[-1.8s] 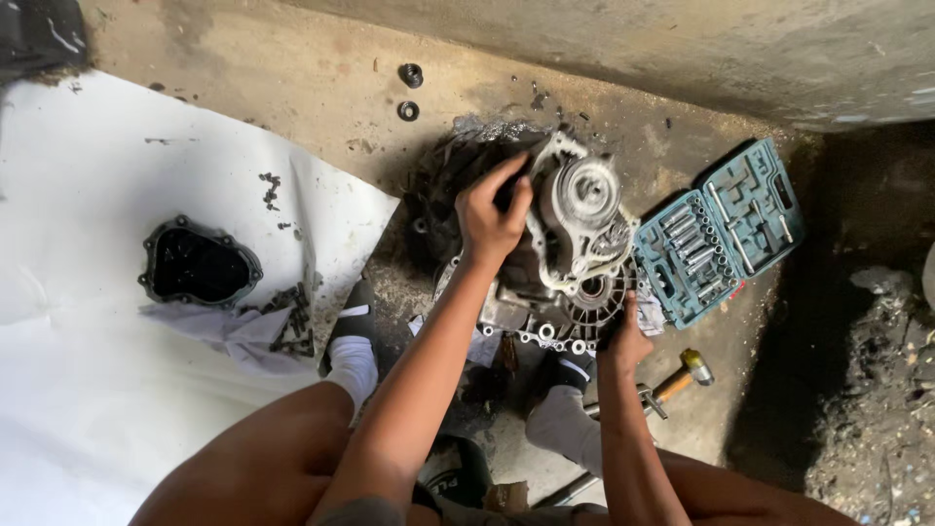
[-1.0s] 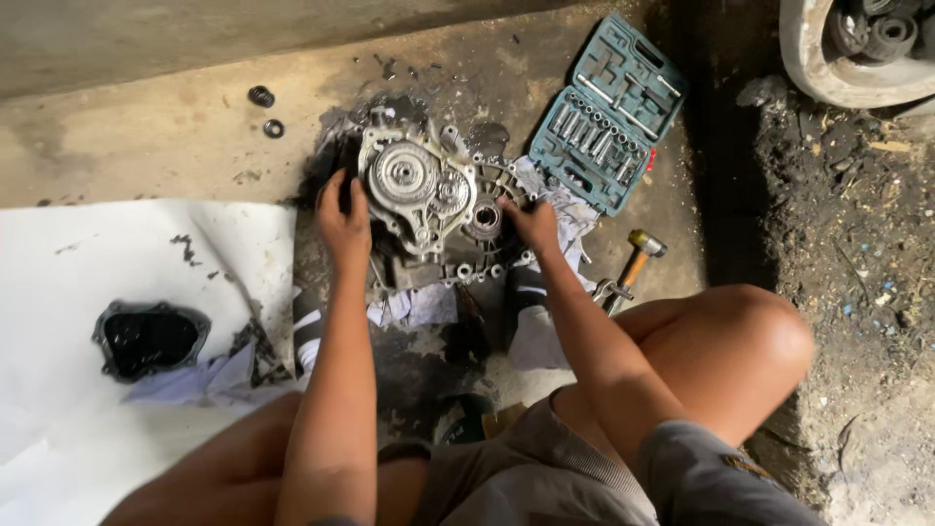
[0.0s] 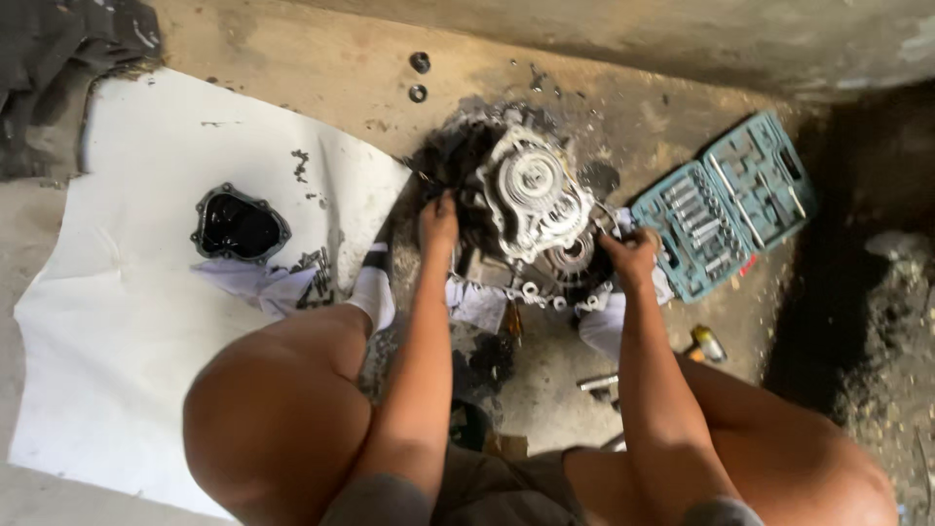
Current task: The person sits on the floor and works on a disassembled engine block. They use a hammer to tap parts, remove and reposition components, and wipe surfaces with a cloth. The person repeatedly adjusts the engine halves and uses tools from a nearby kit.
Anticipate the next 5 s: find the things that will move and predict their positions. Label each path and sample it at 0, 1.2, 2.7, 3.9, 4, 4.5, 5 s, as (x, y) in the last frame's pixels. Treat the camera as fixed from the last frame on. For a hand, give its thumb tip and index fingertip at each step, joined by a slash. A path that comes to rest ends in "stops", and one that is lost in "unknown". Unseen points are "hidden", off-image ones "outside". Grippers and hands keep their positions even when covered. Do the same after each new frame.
metal engine block with gears: (523, 216) (541, 221) (531, 243) (494, 237) (498, 230) (512, 211) (493, 219)
left hand: (452, 178)/(456, 194) (448, 192)/(439, 197) (501, 144)/(473, 163) (452, 173)/(445, 166) (454, 169)/(452, 169) (443, 125)/(444, 124) (412, 199)/(409, 184)
right hand: (594, 226)/(618, 225) (642, 265)/(636, 246) (608, 273)/(626, 268) (585, 272)/(605, 261) (581, 270)/(604, 261) (585, 246)/(607, 235) (588, 260)/(599, 244)

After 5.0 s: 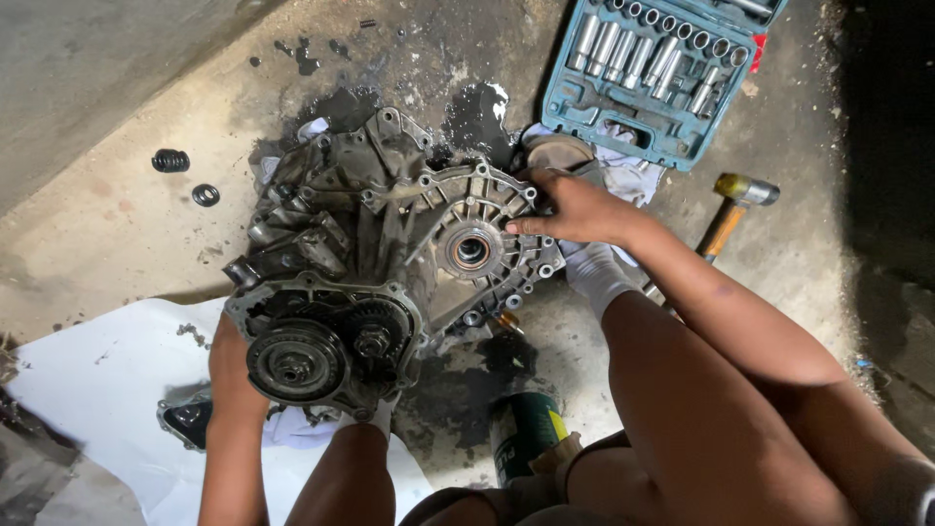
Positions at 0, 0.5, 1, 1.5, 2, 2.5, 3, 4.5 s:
metal engine block with gears: (377, 270) (403, 275) (420, 276) (438, 270) (424, 273) (427, 265) (446, 272) (430, 261)
left hand: (282, 323)/(271, 301) (263, 298)/(261, 270) (287, 278)/(287, 266) (303, 293)/(284, 263) (281, 217)/(282, 201) (287, 216)/(283, 203) (309, 212)/(306, 202) (265, 164)/(271, 157)
right hand: (512, 232)/(523, 180) (532, 239)/(546, 180) (546, 236)/(553, 174) (553, 231)/(556, 172) (371, 190)/(367, 160) (335, 182)/(376, 168) (336, 195)/(365, 184) (368, 122)/(378, 128)

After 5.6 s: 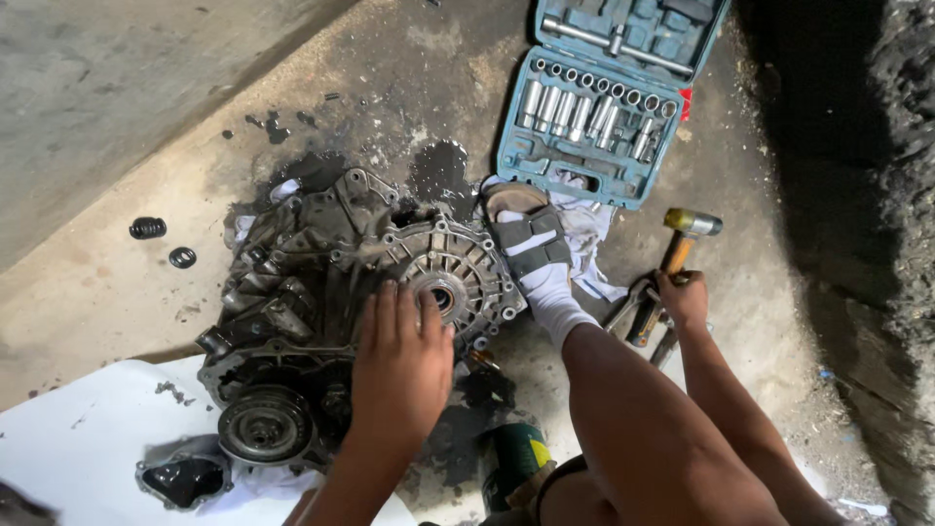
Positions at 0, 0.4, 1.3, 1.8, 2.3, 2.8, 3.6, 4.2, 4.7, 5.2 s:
metal engine block with gears: (343, 307) (345, 309) (342, 268) (348, 246) (296, 240) (312, 243) (312, 239) (338, 248) (344, 249) (327, 261)
yellow-headed mallet with orange handle: (675, 259) (674, 257) (674, 257) (674, 257) (680, 260) (698, 252) (691, 201) (638, 186) (564, 189) (503, 214)
left hand: (452, 334)/(427, 295) (224, 466)/(212, 446) (216, 304)/(227, 263) (57, 355)/(68, 293) (471, 301)/(467, 277) (464, 318)/(466, 300) (463, 296)/(451, 270) (364, 235)/(349, 205) (370, 217)/(355, 200) (370, 268)/(353, 250)
right hand: (660, 259)/(688, 268) (497, 206)/(500, 194) (429, 255)/(450, 244) (467, 237)/(466, 243) (665, 255)/(685, 258) (679, 260)/(700, 259) (676, 224)/(681, 223) (622, 209)/(627, 208) (555, 216)/(559, 211) (518, 246)/(517, 239)

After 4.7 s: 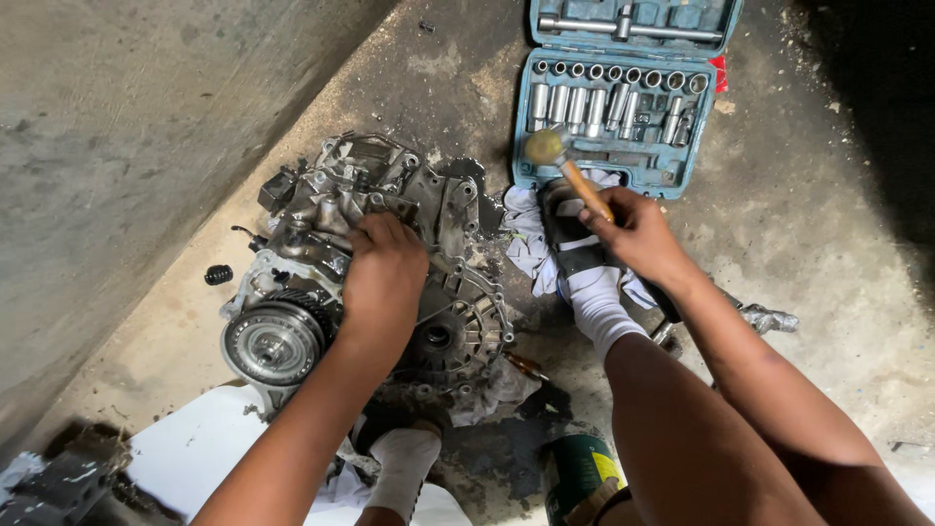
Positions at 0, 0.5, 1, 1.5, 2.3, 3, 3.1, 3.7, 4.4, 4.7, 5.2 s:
metal engine block with gears: (373, 278) (352, 293) (340, 292) (323, 295) (314, 311) (333, 300) (315, 307) (304, 319) (304, 320) (312, 315) (315, 316)
yellow-headed mallet with orange handle: (584, 190) (520, 226) (619, 174) (688, 181) (616, 197) (563, 195) (556, 201) (545, 434) (557, 273) (528, 258) (546, 241)
left hand: (392, 245)/(376, 230) (392, 295)/(375, 280) (407, 286)/(386, 272) (392, 311)/(377, 296) (380, 333)/(365, 317) (397, 324)/(386, 309) (387, 328)/(373, 312) (347, 363)/(336, 342) (355, 353)/(343, 334) (351, 350)/(337, 328) (366, 343)/(352, 328)
right hand: (584, 218)/(590, 211) (536, 257)/(537, 249) (569, 237)/(551, 228) (621, 245)/(583, 246) (613, 237)/(607, 219) (577, 222)/(593, 207) (570, 233)/(583, 219) (529, 410)/(526, 360) (557, 299)/(589, 269) (524, 312)/(543, 264) (543, 260)/(575, 234)

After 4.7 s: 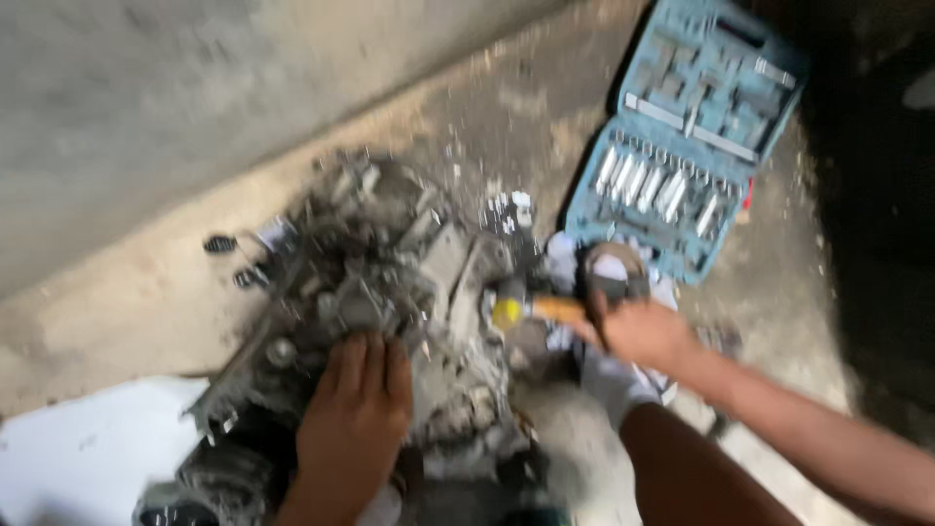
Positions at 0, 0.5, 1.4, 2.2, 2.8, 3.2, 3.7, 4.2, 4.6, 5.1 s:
metal engine block with gears: (365, 314) (361, 317) (396, 305) (387, 312) (391, 305) (387, 314) (395, 305) (404, 305) (396, 318) (385, 299)
yellow-headed mallet with orange handle: (557, 310) (564, 299) (526, 235) (544, 249) (543, 210) (498, 223) (784, 264) (769, 297) stops
steel ball-peen hammer: hidden hidden hidden hidden hidden hidden (724, 454) (716, 444) (752, 455) (615, 252)
left hand: (397, 363)/(390, 335) (408, 359)/(399, 338) (424, 292)/(418, 278) (435, 318)/(427, 297) (427, 321)/(422, 302) (422, 318)/(419, 301) (412, 325)/(400, 313) (409, 324)/(395, 321) (427, 329)/(423, 306) (436, 313)/(432, 298)
right hand: (561, 361)/(581, 318) (575, 314)/(604, 297) (539, 261)/(554, 267) (541, 246)/(531, 235) (554, 212)/(551, 251) (511, 232)/(524, 280) (768, 272)/(785, 297) (686, 431)/(700, 437) (730, 451)/(725, 466) (627, 261)/(637, 277)

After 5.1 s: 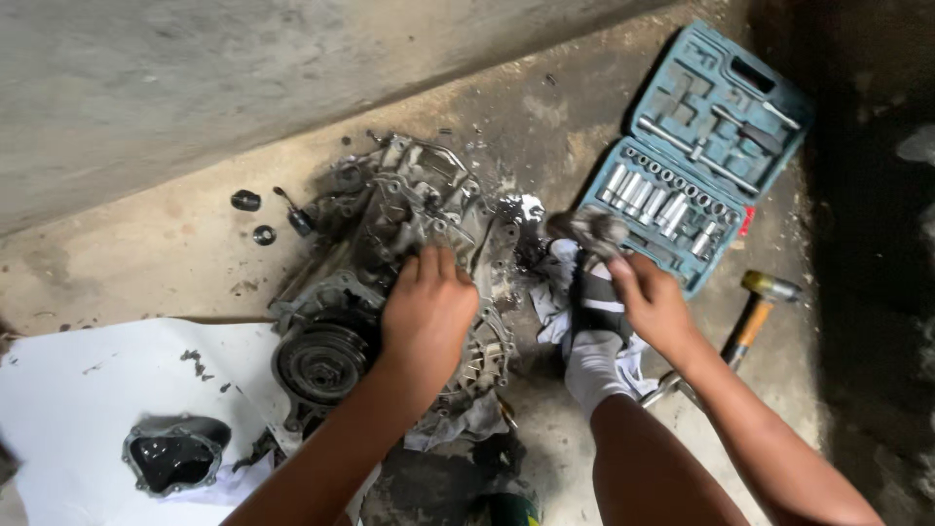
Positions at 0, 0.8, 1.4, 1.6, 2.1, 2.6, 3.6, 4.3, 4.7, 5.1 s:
metal engine block with gears: (397, 270) (394, 275) (394, 274) (403, 268) (406, 276) (405, 282) (409, 271) (403, 295) (391, 301) (409, 279)
steel ball-peen hammer: (611, 256) (481, 173) (486, 165) (497, 160) (541, 247) (534, 284) (754, 401) (699, 463) (654, 514) (654, 514)
left hand: (442, 290)/(440, 276) (445, 293)/(442, 285) (441, 302)/(437, 292) (443, 287)/(435, 287) (439, 298)/(438, 281) (429, 310)/(429, 288) (435, 263)/(433, 252) (201, 350)/(221, 343) (310, 318)/(304, 299) (288, 240)/(281, 230)
right hand: (622, 270)/(630, 287) (477, 168)/(502, 182) (485, 174)/(509, 185) (484, 162)/(509, 178) (532, 258)/(558, 265) (523, 282)/(553, 283) (747, 385)/(748, 413) (834, 317)/(838, 318) (551, 329)/(576, 322) (471, 344)/(452, 327)

